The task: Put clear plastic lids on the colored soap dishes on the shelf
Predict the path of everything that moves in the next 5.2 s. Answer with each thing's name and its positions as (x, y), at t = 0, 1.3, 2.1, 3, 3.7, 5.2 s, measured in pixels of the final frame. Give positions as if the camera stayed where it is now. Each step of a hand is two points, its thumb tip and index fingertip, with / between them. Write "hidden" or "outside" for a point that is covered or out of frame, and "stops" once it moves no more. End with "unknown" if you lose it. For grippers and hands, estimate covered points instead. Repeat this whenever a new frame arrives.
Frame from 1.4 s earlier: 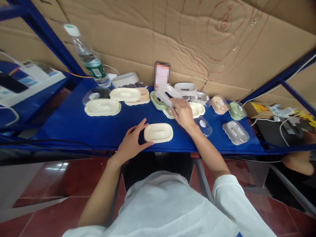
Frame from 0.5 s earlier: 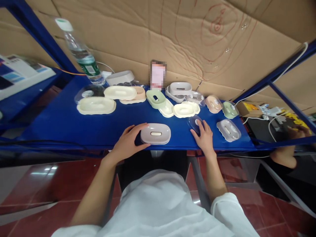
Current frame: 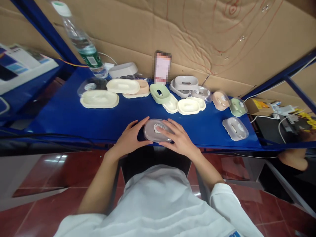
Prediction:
gray slotted soap dish insert: (158, 132) (160, 131) (158, 130) (158, 132) (158, 133) (217, 118)
clear plastic lid: (158, 130) (160, 129) (158, 128) (157, 130) (158, 130) (217, 115)
left hand: (154, 140)/(149, 118) (153, 139)/(151, 120) (154, 139)/(152, 120) (153, 140)/(151, 121) (153, 139)/(150, 121) (152, 137)/(153, 126)
right hand: (160, 143)/(157, 129) (164, 142)/(159, 127) (163, 141)/(158, 127) (161, 143)/(157, 129) (161, 144)/(157, 131) (187, 116)/(184, 109)

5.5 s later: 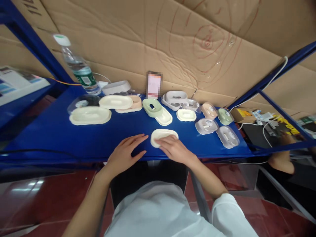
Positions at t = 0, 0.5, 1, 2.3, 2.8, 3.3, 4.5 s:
cream soap dish base: (164, 138) (151, 144) (147, 148) (147, 146) (147, 148) (148, 147) hidden
green slotted soap dish insert: (152, 107) (153, 110) (149, 138) (147, 138) (145, 140) (145, 140) (143, 148)
clear plastic lid: (192, 105) (192, 105) (192, 105) (192, 105) (192, 105) (191, 105) (146, 144)
left hand: (146, 151)/(148, 138) (145, 152)/(143, 147) (145, 150)/(145, 137) (141, 148)/(142, 142) (144, 150)/(140, 146) (144, 150)/(140, 146) (145, 154)/(143, 134)
right hand: (163, 145)/(156, 139) (157, 120)/(154, 116) (157, 155)/(152, 143) (153, 150)/(149, 143) (164, 136)/(160, 129) (184, 108)/(189, 103) (155, 155)/(150, 144)

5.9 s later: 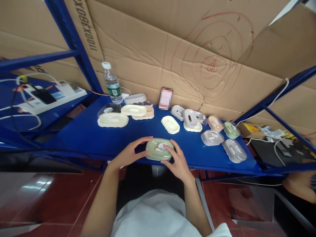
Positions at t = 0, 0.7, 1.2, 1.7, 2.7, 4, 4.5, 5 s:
green slotted soap dish insert: (159, 150) (211, 149) stops
clear plastic lid: (160, 147) (212, 147) stops
large cream soap dish base: (134, 110) (137, 113) (154, 139) (152, 137) (137, 135) stops
cream soap dish base: (170, 124) (170, 124) (170, 123) (169, 125) (168, 140) (169, 144) (169, 144) hidden
gray slotted soap dish insert: (191, 118) (191, 118) (191, 118) (191, 115) (170, 133) (170, 142) (168, 142) (167, 141)
clear plastic lid: (200, 117) (200, 117) (200, 117) (200, 117) (200, 117) (196, 115) (176, 133) (167, 139)
left hand: (150, 151)/(152, 139) (135, 122)/(137, 119) (150, 146)/(152, 139) (148, 146)/(148, 145) (161, 150)/(166, 142) (163, 149)/(166, 148) (163, 149)/(161, 134) (163, 148)/(161, 135)
right hand: (164, 161)/(165, 146) (188, 156)/(194, 145) (168, 133)/(168, 126) (185, 122)/(189, 116) (172, 143)/(169, 136) (197, 116)/(201, 114) (178, 143)/(177, 128) (168, 152)/(164, 138)

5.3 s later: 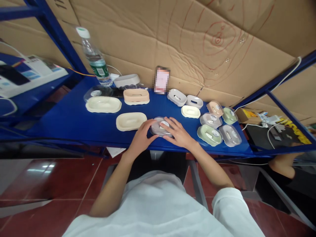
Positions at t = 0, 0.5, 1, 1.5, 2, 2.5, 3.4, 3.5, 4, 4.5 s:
gray slotted soap dish insert: (161, 127) (199, 112) (220, 115) stops
clear plastic lid: (162, 124) (200, 109) (220, 113) stops
cream soap dish base: (191, 112) (191, 112) (191, 112) (190, 111) (169, 118) (169, 118) (169, 118) (169, 118) hidden hidden
gray slotted soap dish insert: (195, 102) (195, 102) (195, 102) (195, 102) (195, 102) (195, 102) (193, 107) (190, 106) (162, 113) (169, 113)
left hand: (158, 134)/(156, 122) (158, 133)/(157, 121) (160, 134)/(161, 131) (160, 135)/(161, 132) (158, 133)/(161, 127) (162, 138)/(164, 133) (162, 137)/(165, 129) (162, 138)/(165, 127) (161, 135)/(162, 123) (160, 134)/(160, 123)
right hand: (164, 137)/(160, 124) (195, 120)/(201, 106) (215, 118)/(222, 111) (193, 115)/(192, 110) (184, 109)/(178, 102) (185, 111)/(185, 102) (188, 109)/(186, 105) (187, 108)/(185, 105) (159, 121)/(159, 113) (162, 120)/(163, 113)

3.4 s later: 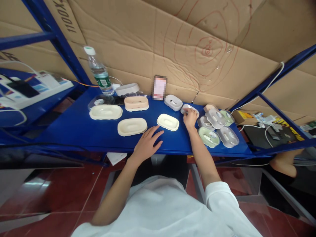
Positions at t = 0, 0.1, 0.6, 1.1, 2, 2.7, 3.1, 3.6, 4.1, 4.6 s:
gray slotted soap dish insert: (190, 111) (187, 110) (161, 117) (167, 118) (168, 119) (160, 118) (160, 119) (162, 117) stops
clear plastic lid: (100, 101) (100, 101) (100, 101) (100, 101) (100, 101) (106, 100) (159, 116) (162, 114) stops
left hand: (161, 141)/(164, 132) (162, 141)/(164, 130) (160, 139)/(161, 127) (159, 138)/(159, 127) (129, 118)/(129, 112) (121, 108)/(112, 97) (156, 122)/(157, 113) (156, 120)/(157, 111) (156, 121)/(156, 114) (156, 122)/(157, 115)
right hand: (186, 113)/(184, 110) (185, 112)/(183, 109) (158, 125)/(158, 118) (161, 125)/(162, 118) (163, 127)/(161, 118) (167, 118)/(165, 110) (165, 120)/(165, 110) (166, 123)/(167, 110) stops

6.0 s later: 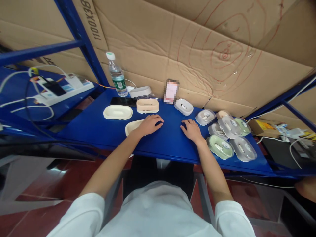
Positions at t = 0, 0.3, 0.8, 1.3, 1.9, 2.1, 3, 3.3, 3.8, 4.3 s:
large cream soap dish base: (135, 128) (135, 128) (135, 128) (135, 128) (135, 128) (135, 128) (135, 128) (135, 128) (153, 123) (157, 128)
large gray soap dish insert: (140, 92) (140, 92) (140, 92) (140, 92) (140, 92) (140, 92) (142, 91) (142, 91) (143, 91) (156, 121)
left hand: (162, 124)/(164, 124) (162, 124)/(164, 124) (162, 124)/(164, 124) (162, 124)/(164, 124) (162, 124)/(164, 124) (162, 124)/(164, 124) (140, 97)/(142, 92) (140, 100)/(140, 90) (144, 98)/(144, 94) (156, 129)/(161, 126)
right hand: (181, 126)/(182, 122) (181, 126)/(182, 122) (181, 126)/(182, 122) (181, 125)/(181, 121) (181, 126)/(181, 122) (181, 126)/(181, 121) (181, 126)/(181, 122) (165, 132)/(162, 125) (162, 132)/(158, 128) (165, 129)/(163, 117)

